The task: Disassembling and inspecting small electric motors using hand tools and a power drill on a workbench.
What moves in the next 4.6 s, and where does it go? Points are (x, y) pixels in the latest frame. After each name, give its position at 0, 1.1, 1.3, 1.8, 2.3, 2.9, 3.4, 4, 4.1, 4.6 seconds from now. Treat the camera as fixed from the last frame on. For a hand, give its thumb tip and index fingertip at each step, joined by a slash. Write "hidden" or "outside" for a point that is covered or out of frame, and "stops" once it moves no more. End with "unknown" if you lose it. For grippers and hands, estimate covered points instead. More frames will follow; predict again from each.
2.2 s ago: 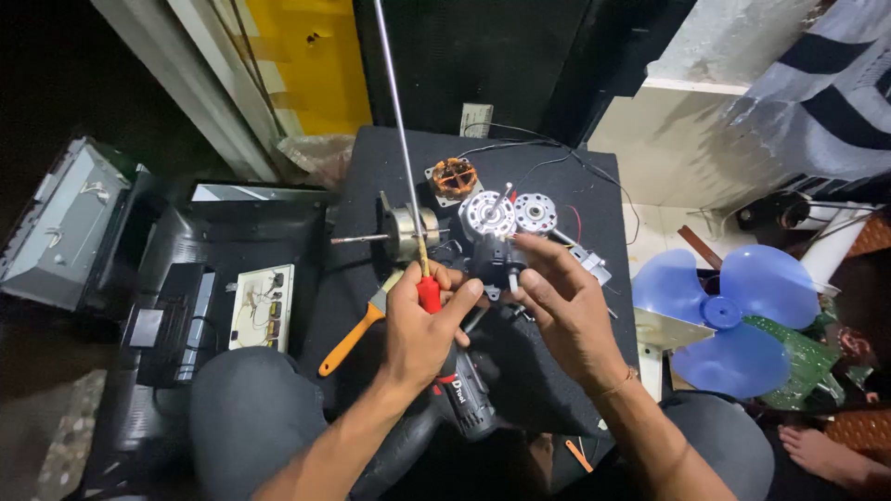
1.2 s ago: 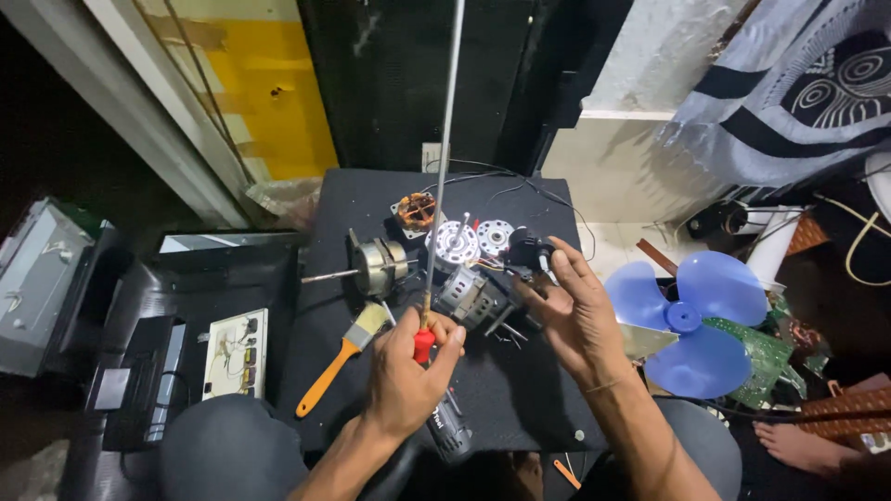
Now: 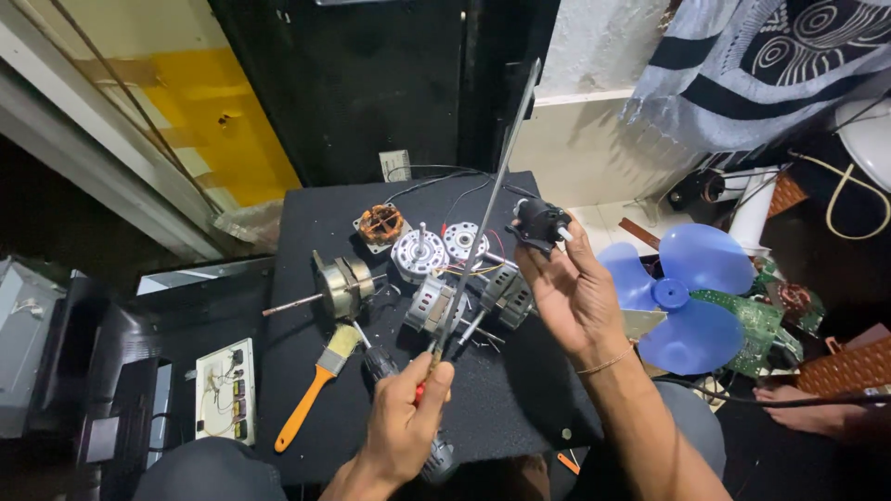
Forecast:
long screwdriver with red and black handle: (452, 313) (468, 333) (468, 332) (473, 333) (479, 336) (484, 347) (487, 356) (475, 345) (472, 343) (469, 337)
small black motor gearbox with white shaft: (540, 223) (550, 250) (544, 257) (536, 250) (539, 240) (558, 229) (563, 225) (567, 222) (569, 220) (576, 215)
left hand: (445, 369)/(439, 404) (462, 384)/(454, 426) (471, 390)/(441, 419) (473, 395)/(446, 422) (477, 396)/(450, 424) (481, 404)/(448, 432) (485, 404)/(454, 436) (476, 398)/(461, 430) (473, 396)/(460, 428) (473, 388)/(461, 421)
right hand: (566, 232)/(559, 212) (572, 228)/(550, 217) (564, 236)/(544, 222) (566, 236)/(533, 219) (559, 246)/(549, 212) (543, 247)/(571, 199) (542, 237)/(581, 194) (608, 219)/(583, 209) (604, 222)/(582, 212) (607, 212)/(575, 206)

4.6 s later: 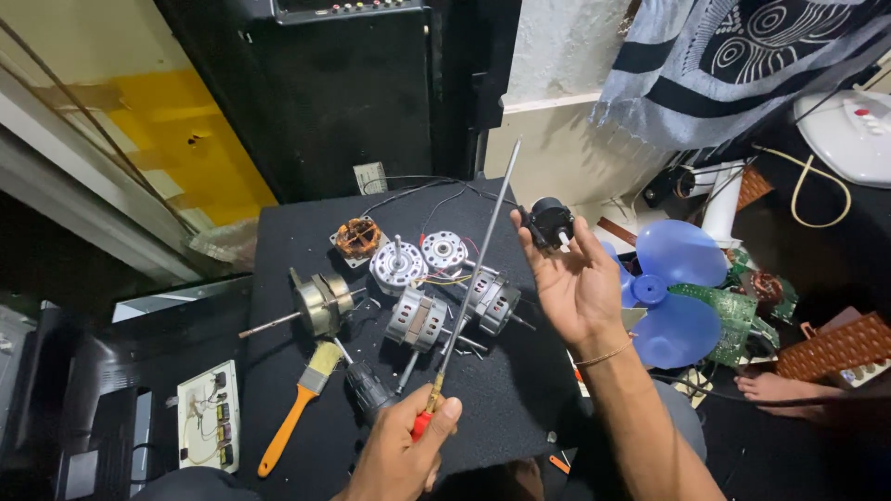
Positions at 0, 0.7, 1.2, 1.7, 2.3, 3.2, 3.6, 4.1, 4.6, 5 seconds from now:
long screwdriver with red and black handle: (450, 348) (449, 350) (448, 345) (396, 328) (346, 312) (356, 317) (356, 327) (358, 324) (351, 327) (347, 318)
small black motor gearbox with white shaft: (548, 221) (565, 214) (569, 215) (558, 225) (546, 236) (508, 214) (476, 216) stops
left hand: (456, 400)/(445, 434) (442, 401)/(420, 426) (433, 397)/(407, 416) (417, 374)/(417, 404) (384, 356)/(386, 370) (380, 364)/(369, 353) (374, 369)/(356, 366) (375, 375)/(351, 372) (363, 360)/(336, 366) (381, 353)/(383, 327)
right hand: (579, 218)/(548, 213) (591, 214)/(574, 199) (597, 215)/(580, 201) (598, 217)/(559, 207) (587, 216)/(555, 208) (502, 212)/(513, 198) (476, 220)/(489, 202) (501, 217)/(514, 206) (491, 250)/(495, 230) (388, 337)/(388, 305)

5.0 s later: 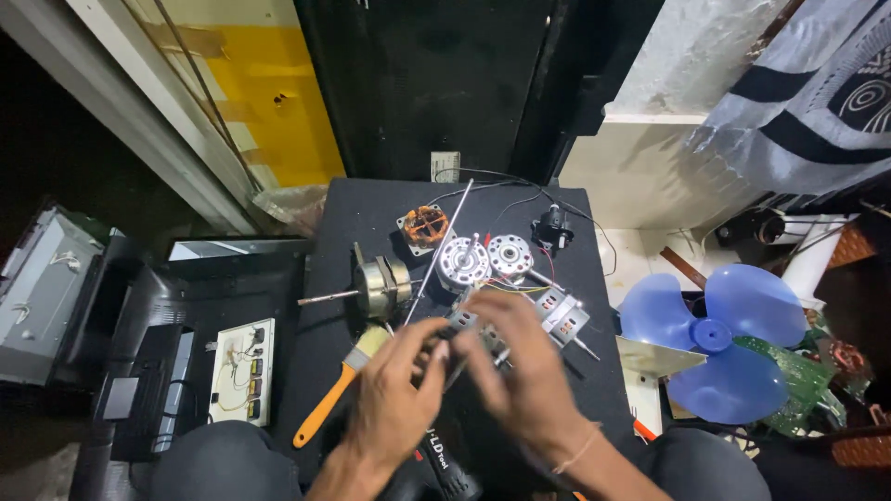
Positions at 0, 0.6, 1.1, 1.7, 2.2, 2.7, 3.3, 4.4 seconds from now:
left hand: (442, 350)/(448, 323) (462, 385)/(475, 378) (470, 391)/(482, 352) (450, 367)/(475, 346) (445, 364)/(472, 350) (441, 360)/(462, 364) (445, 367)/(464, 363) (474, 398)/(497, 405)
right hand: (461, 339)/(466, 305) (460, 352)/(440, 340) (466, 347)/(442, 352) (466, 343)/(448, 343) (467, 346)/(449, 344) (464, 360)/(451, 341) (465, 373)/(453, 359) (504, 408)/(472, 395)

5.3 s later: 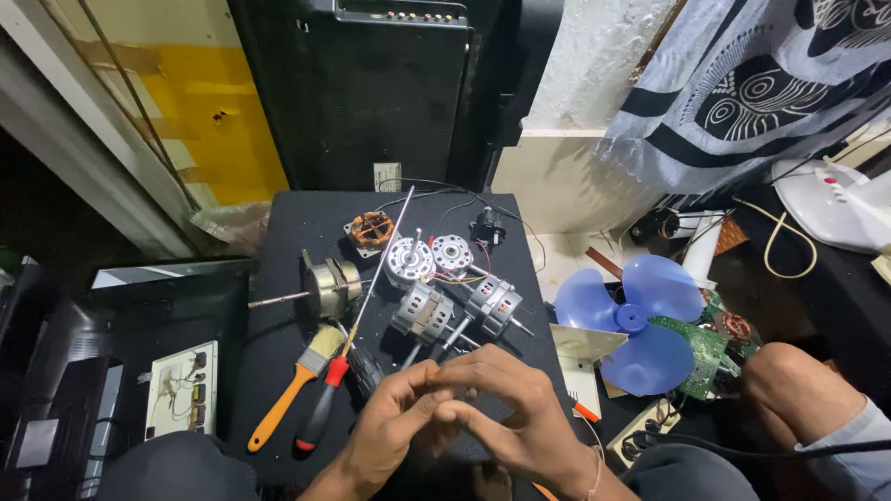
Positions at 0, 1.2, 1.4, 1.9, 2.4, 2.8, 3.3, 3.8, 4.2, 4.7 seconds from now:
left hand: (450, 391)/(443, 405) (440, 387)/(461, 425) (433, 379)/(465, 410) (390, 326)/(413, 355) (407, 331)/(412, 356) (436, 366)/(417, 379) (439, 376)/(422, 385) stops
right hand: (441, 405)/(432, 382) (440, 378)/(434, 393) (460, 345)/(448, 365) (555, 261)/(537, 263) (527, 252)/(512, 256) (514, 257)/(503, 263) (494, 269)/(485, 271) (490, 272)/(485, 275) (488, 275)/(484, 276) (484, 277)/(480, 278)

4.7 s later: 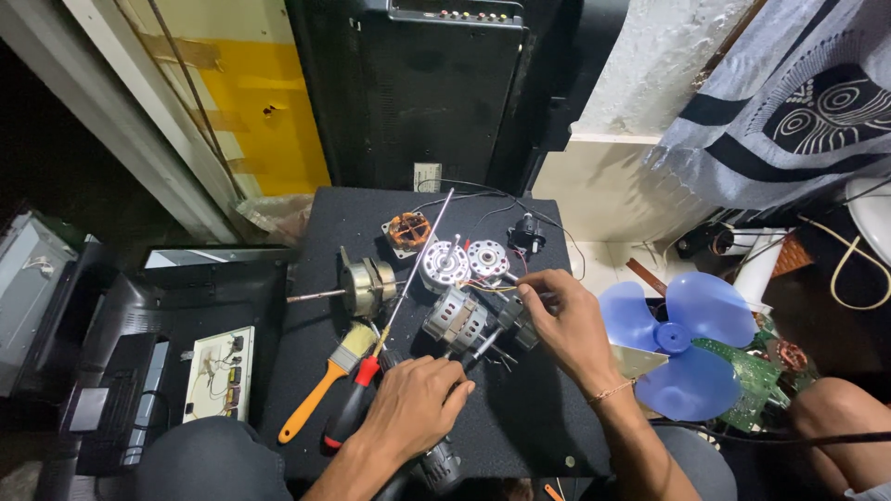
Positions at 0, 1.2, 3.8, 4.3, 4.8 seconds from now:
right hand: (523, 288)/(518, 288) (518, 292)/(514, 293) (518, 306)/(518, 297) (515, 308)/(512, 295) (518, 299)/(519, 295)

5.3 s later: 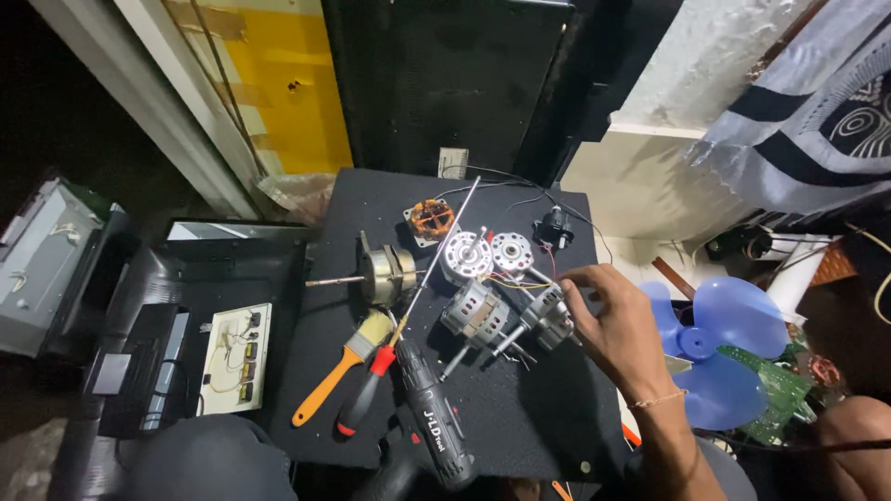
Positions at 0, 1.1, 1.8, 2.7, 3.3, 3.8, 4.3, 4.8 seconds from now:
small black motor gearbox with white shaft: (553, 228) (553, 228) (553, 228) (560, 227) (592, 230) (537, 258) (539, 252) (544, 246)
left hand: (141, 338)/(154, 270) (425, 274)/(428, 261) (429, 275)/(435, 265) (440, 281)/(442, 270) (442, 272)/(451, 264) (524, 353)/(534, 327) (526, 359)/(537, 339) (514, 366)/(520, 359)
right hand: (563, 286)/(558, 283) (584, 277)/(581, 273) (576, 279)/(573, 275) (540, 242)/(574, 209) (585, 245)/(596, 229) (531, 274)/(536, 256) (535, 272)/(543, 252) (556, 256)/(547, 245)

